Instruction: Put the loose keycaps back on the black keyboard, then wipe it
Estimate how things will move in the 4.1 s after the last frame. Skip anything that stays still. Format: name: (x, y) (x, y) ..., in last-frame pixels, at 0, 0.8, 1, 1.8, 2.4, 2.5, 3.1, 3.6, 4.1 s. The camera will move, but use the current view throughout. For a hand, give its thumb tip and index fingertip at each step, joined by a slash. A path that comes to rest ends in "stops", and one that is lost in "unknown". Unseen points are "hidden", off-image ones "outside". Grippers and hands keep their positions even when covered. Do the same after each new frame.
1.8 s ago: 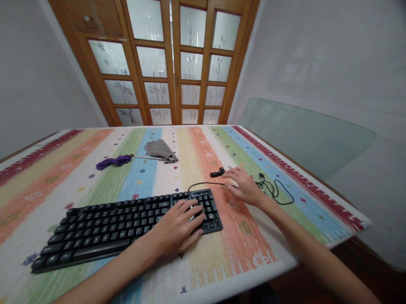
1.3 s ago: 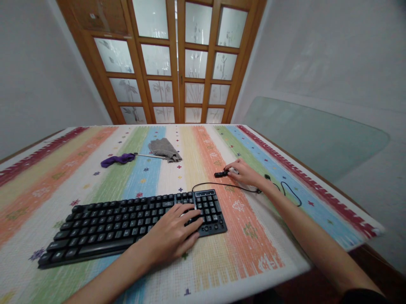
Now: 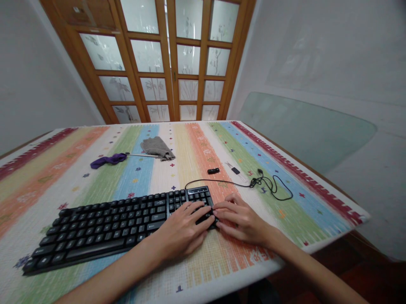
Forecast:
wide black keycap: (212, 171) (212, 171) (212, 171) (209, 172) (198, 224) stops
left hand: (206, 232)/(216, 220) (207, 231)/(213, 224) (201, 229)/(208, 221) (189, 227)/(196, 215) (192, 231)/(197, 214) (192, 230)/(197, 215) (193, 230)/(199, 215) (196, 227)/(199, 225) (195, 230)/(199, 227)
right hand: (219, 223)/(214, 219) (219, 220)/(214, 219) (220, 191)/(216, 191) (209, 175)/(207, 174) (202, 231)/(197, 230) (202, 231)/(197, 231) (204, 229)/(199, 230) (204, 231)/(198, 231) (205, 235)/(198, 232)

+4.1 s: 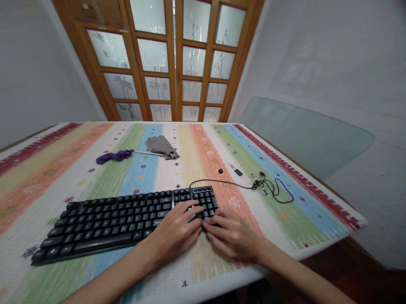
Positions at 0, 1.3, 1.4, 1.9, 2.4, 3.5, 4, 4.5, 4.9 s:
black keyboard: (133, 221) (135, 221) (136, 220) (135, 220) (137, 219) (143, 215) (154, 213) (152, 214) (155, 213)
small black keycap: (221, 171) (218, 185) (217, 205) (212, 219) (213, 218) (213, 222) stops
left hand: (200, 227)/(204, 225) (194, 223)/(204, 215) (196, 227)/(207, 220) (201, 235)/(214, 227) (203, 237)/(216, 226) (131, 232)/(138, 212) (52, 224)/(63, 210) (39, 223)/(64, 210) (49, 221)/(74, 208)
right hand: (210, 233)/(203, 230) (220, 187)/(218, 185) (219, 208)/(216, 203) (216, 224)/(210, 221) (216, 225)/(213, 227) (219, 224)/(214, 209) (205, 226)/(211, 190) (201, 230)/(209, 190) (206, 227)/(210, 190)

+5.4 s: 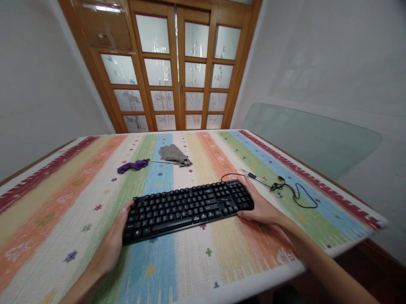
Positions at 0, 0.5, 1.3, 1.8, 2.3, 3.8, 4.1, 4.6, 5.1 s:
black keyboard: (190, 209) (194, 209) (197, 209) (202, 208) (202, 206) stops
wire keycap puller with black handle: (251, 175) (252, 172) (169, 173) stops
gray cleaning cloth: (174, 155) (174, 155) (174, 155) (170, 153) (188, 144) (129, 215) (125, 240) (143, 242) (155, 182)
right hand: (237, 213)/(235, 179) (248, 173)/(248, 173) (171, 175)/(172, 172) (172, 160)/(173, 155) (188, 147)/(191, 144) (134, 238)/(128, 227) (138, 261)/(128, 249) (168, 251)/(159, 248) (167, 179)/(167, 183)

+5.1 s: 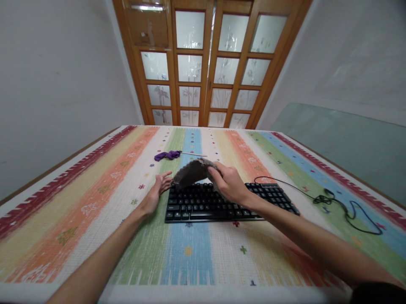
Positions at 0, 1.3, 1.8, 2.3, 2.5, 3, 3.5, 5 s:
gray cleaning cloth: (193, 171) (187, 186) (210, 185) (233, 183) (244, 178) (203, 173) (178, 190) (221, 181)
left hand: (157, 174)/(173, 172) (163, 178)/(176, 176) (163, 177)/(176, 178) (163, 177)/(176, 178) (164, 177)/(176, 178) (165, 177)/(176, 178) stops
right hand: (209, 169)/(206, 174) (211, 194)/(196, 192) (232, 192)/(218, 189) (256, 191)/(244, 188) (263, 187)/(259, 191) (213, 180)/(211, 178) (183, 209)/(174, 197) (224, 189)/(218, 181)

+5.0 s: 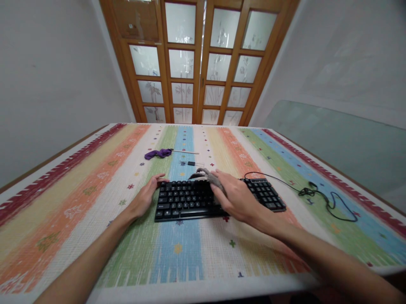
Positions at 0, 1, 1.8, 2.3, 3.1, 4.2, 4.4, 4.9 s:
gray cleaning cloth: (209, 178) (178, 193) (198, 185) (184, 195) (204, 198) (198, 188) stops
right hand: (213, 186)/(207, 178) (180, 216)/(170, 202) (204, 195)/(197, 182) (180, 228)/(181, 190) (214, 192)/(202, 197) (192, 226)/(189, 187) (193, 218)/(189, 189) (204, 216)/(193, 200)

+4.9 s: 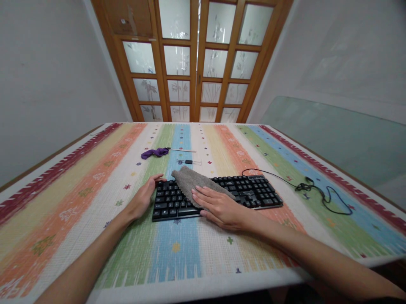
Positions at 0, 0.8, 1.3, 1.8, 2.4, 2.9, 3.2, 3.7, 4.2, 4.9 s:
gray cleaning cloth: (196, 187) (200, 196) (206, 194) (215, 198) (215, 192) (227, 183) (224, 197) (223, 193) (237, 187) (226, 197)
right hand: (201, 214)/(191, 198) (200, 221)/(195, 191) (222, 203)/(210, 196) (214, 218)/(208, 187) (216, 213)/(210, 193) (234, 186)/(224, 173) (225, 216)/(216, 186) (225, 213)/(219, 188) (245, 188)/(233, 181) (225, 219)/(222, 179)

